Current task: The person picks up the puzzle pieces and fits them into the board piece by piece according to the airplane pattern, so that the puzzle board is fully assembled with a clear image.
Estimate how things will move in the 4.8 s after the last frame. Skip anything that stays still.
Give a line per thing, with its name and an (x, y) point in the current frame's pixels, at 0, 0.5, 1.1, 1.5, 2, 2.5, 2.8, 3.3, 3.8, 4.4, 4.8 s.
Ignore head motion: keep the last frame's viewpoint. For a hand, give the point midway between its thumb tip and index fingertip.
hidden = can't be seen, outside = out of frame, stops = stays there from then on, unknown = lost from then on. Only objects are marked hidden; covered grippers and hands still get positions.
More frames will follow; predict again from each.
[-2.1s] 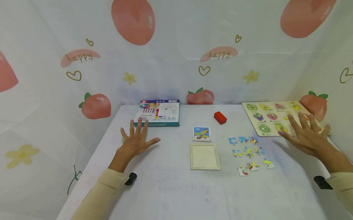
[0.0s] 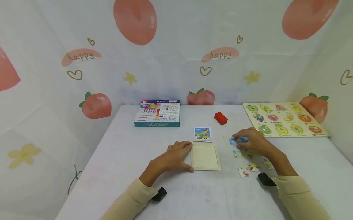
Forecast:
blue sky corner puzzle piece: (233, 141) (233, 142) (233, 141) (229, 142) (218, 146) (204, 148) (198, 149) stops
right hand: (233, 143) (234, 144) (234, 144) (230, 144) (219, 149) (205, 150) (199, 151) stops

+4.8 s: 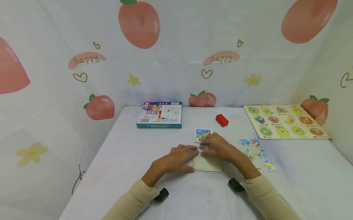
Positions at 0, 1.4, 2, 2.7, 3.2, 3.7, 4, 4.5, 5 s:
blue sky edge puzzle piece: (245, 142) (245, 142) (245, 142) (244, 142) (241, 141) (228, 141) (220, 144) (209, 148) (205, 150)
right hand: (200, 151) (237, 139) (245, 142) (245, 143) (242, 143) (230, 143) (222, 146) (211, 151) (207, 154)

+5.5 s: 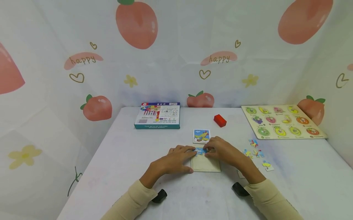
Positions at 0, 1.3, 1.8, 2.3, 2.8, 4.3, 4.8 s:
right hand: (203, 155) (205, 154) (205, 153) (205, 153) (209, 150) (255, 144) (255, 145)

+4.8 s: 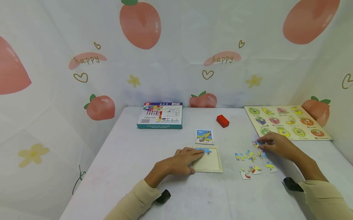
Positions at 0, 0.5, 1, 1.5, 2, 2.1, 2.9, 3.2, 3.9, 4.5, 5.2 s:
airplane tail puzzle piece: (256, 144) (257, 144) (255, 145) (245, 146) (232, 148) (228, 149) (216, 152) stops
right hand: (258, 146) (259, 146) (257, 147) (246, 148) (233, 150) (229, 151) (216, 154) (215, 154) (213, 155) stops

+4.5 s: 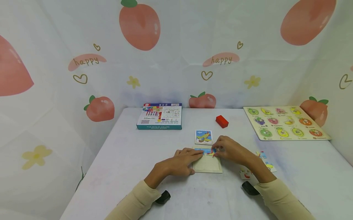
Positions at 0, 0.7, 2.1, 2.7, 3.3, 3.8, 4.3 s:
right hand: (212, 154) (212, 154) (235, 158) (240, 161) (240, 162) (239, 162) (234, 160)

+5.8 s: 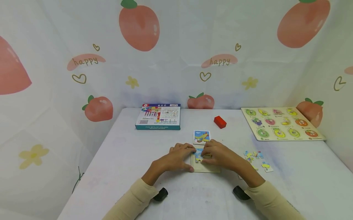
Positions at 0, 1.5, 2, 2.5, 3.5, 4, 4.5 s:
right hand: (201, 162) (198, 160) (198, 161) (198, 161) (198, 160) (215, 154) (240, 156)

